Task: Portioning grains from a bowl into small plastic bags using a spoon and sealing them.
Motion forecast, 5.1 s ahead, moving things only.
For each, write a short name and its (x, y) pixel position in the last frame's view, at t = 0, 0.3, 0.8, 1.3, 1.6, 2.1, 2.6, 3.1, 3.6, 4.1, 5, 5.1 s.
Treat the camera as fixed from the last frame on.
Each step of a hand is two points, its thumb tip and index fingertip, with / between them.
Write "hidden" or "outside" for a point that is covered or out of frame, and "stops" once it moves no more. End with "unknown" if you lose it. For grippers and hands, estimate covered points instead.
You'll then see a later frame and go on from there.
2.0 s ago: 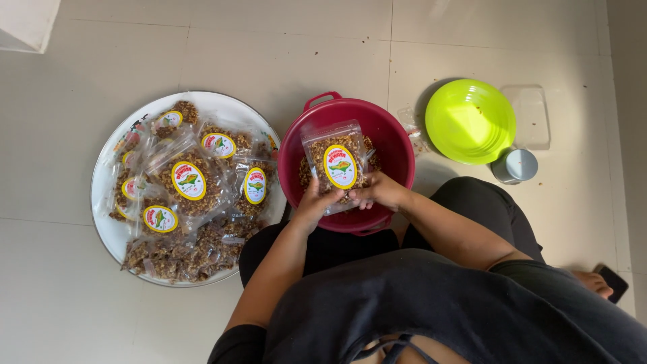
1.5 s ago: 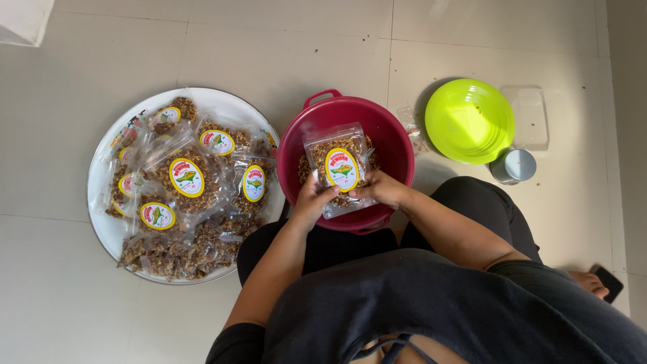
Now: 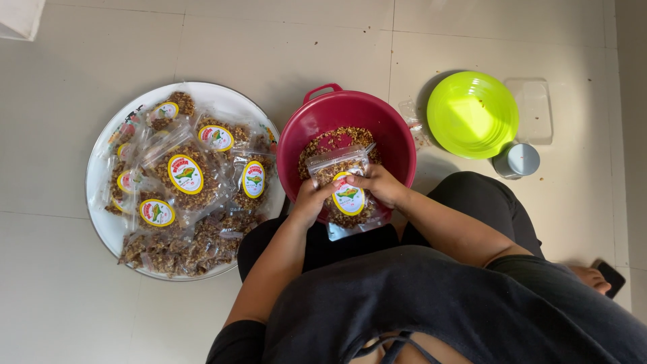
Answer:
large labeled zip bag of grains: (347, 192) (348, 194) (349, 187) (341, 170) (335, 165) (336, 166) (342, 173) (343, 183) (346, 189) (350, 183) (227, 165) (188, 169)
left hand: (350, 181)/(345, 181) (345, 181)/(342, 178) (349, 192)/(347, 182) (347, 194)/(329, 164) (348, 191)/(328, 162) (352, 197)/(330, 162) (345, 184)/(335, 166) (345, 181)/(341, 173) (346, 175)/(344, 186) (351, 193)/(342, 172) (221, 186)/(183, 165) (182, 191)/(142, 174)
right hand: (342, 182)/(342, 180) (343, 174)/(344, 180) (355, 155)/(349, 167) (342, 184)/(342, 179) (343, 197)/(344, 187) (343, 183)/(345, 186) (339, 184)/(340, 182) (339, 189)/(341, 188) (340, 183)/(340, 184) (350, 159)/(349, 173) (412, 144)/(406, 129) (404, 149)/(398, 132)

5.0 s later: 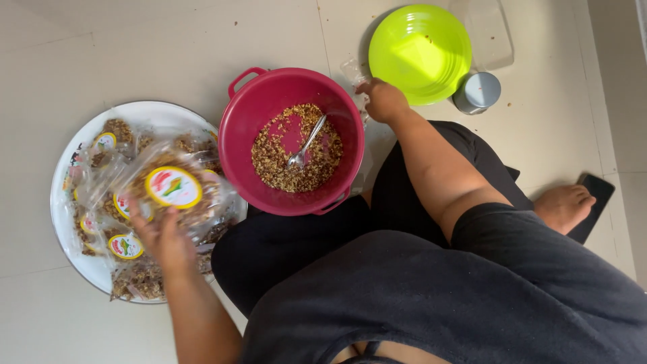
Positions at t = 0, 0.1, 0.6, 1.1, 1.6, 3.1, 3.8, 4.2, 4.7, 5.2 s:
large labeled zip bag of grains: (172, 187) (137, 201) (145, 226) (174, 248) stops
small clear plastic bag: hidden (359, 77) (358, 80) (332, 89) (299, 147) (288, 168) (293, 169) (295, 171) (288, 166) (259, 161)
left hand: (175, 208)/(132, 198) (141, 223)/(95, 218) (162, 238)/(113, 229) (179, 236)/(137, 226) (313, 178)/(308, 161) (303, 175)/(292, 153) (306, 177)/(302, 161) (315, 184)/(305, 158) (308, 176)/(295, 156) (273, 161)/(254, 148)
right hand: (367, 107)/(357, 93) (361, 115)/(350, 97) (370, 80)/(371, 83) (344, 96)/(341, 95) (315, 157)/(311, 144) (300, 175)/(298, 174) (304, 168)/(305, 166) (304, 174)/(299, 176) (306, 150)/(299, 141) (317, 141)/(312, 138)

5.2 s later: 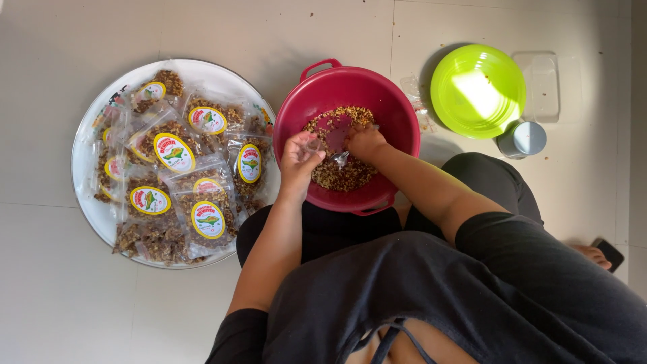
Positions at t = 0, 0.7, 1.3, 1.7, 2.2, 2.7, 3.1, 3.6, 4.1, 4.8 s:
small clear plastic bag: (312, 148) (313, 150) (327, 155) (329, 161) (332, 161) (327, 159) (321, 154) stops
metal spoon: (346, 154) (357, 150) (371, 145) (369, 151) (367, 151) (371, 136) (360, 157) (356, 164) (358, 150) (379, 121)
left hand: (326, 152)/(309, 134) (328, 156)/(310, 137) (335, 165)/(327, 143) (338, 170)/(330, 145) (343, 170)/(333, 146) (341, 165)/(329, 142) (337, 160)/(322, 143) (335, 160)/(320, 140) stops
right hand: (356, 145)/(351, 142) (357, 158)/(356, 158) (388, 143)/(387, 140) (382, 151)/(383, 148) (385, 143)/(390, 156) (389, 136)/(391, 145) (380, 157)/(380, 161) (367, 173)/(355, 162) (353, 144)/(351, 148) (397, 102)/(388, 110)

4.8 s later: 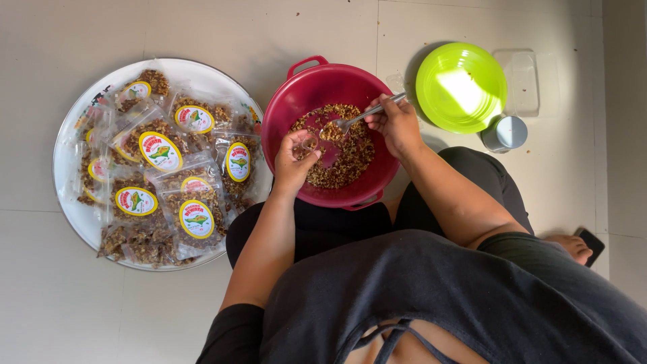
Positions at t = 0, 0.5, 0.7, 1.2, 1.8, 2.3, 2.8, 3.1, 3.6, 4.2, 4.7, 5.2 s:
small clear plastic bag: (304, 148) (307, 150) (308, 152) (309, 152) (301, 148) (305, 153) (327, 155) stops
metal spoon: (364, 114) (360, 118) (358, 120) (354, 123) (357, 122) (349, 134) (341, 146) stops
left hand: (322, 153)/(306, 133) (324, 157)/(310, 134) (324, 157)/(310, 134) (326, 159)/(313, 135) (318, 150)/(301, 131) (316, 147)/(306, 138) (327, 164)/(322, 141) (338, 168)/(336, 154) (327, 156)/(326, 151) (334, 160)/(331, 158) (329, 160)/(330, 158) (327, 163)/(329, 158)
right hand: (381, 95)/(373, 104) (378, 98)/(368, 107) (376, 101)/(366, 110) (367, 108)/(360, 115) (373, 115)/(363, 117) (351, 183)/(348, 181) (339, 162)/(338, 146) (337, 162)/(336, 155) (334, 159)/(336, 156) stops

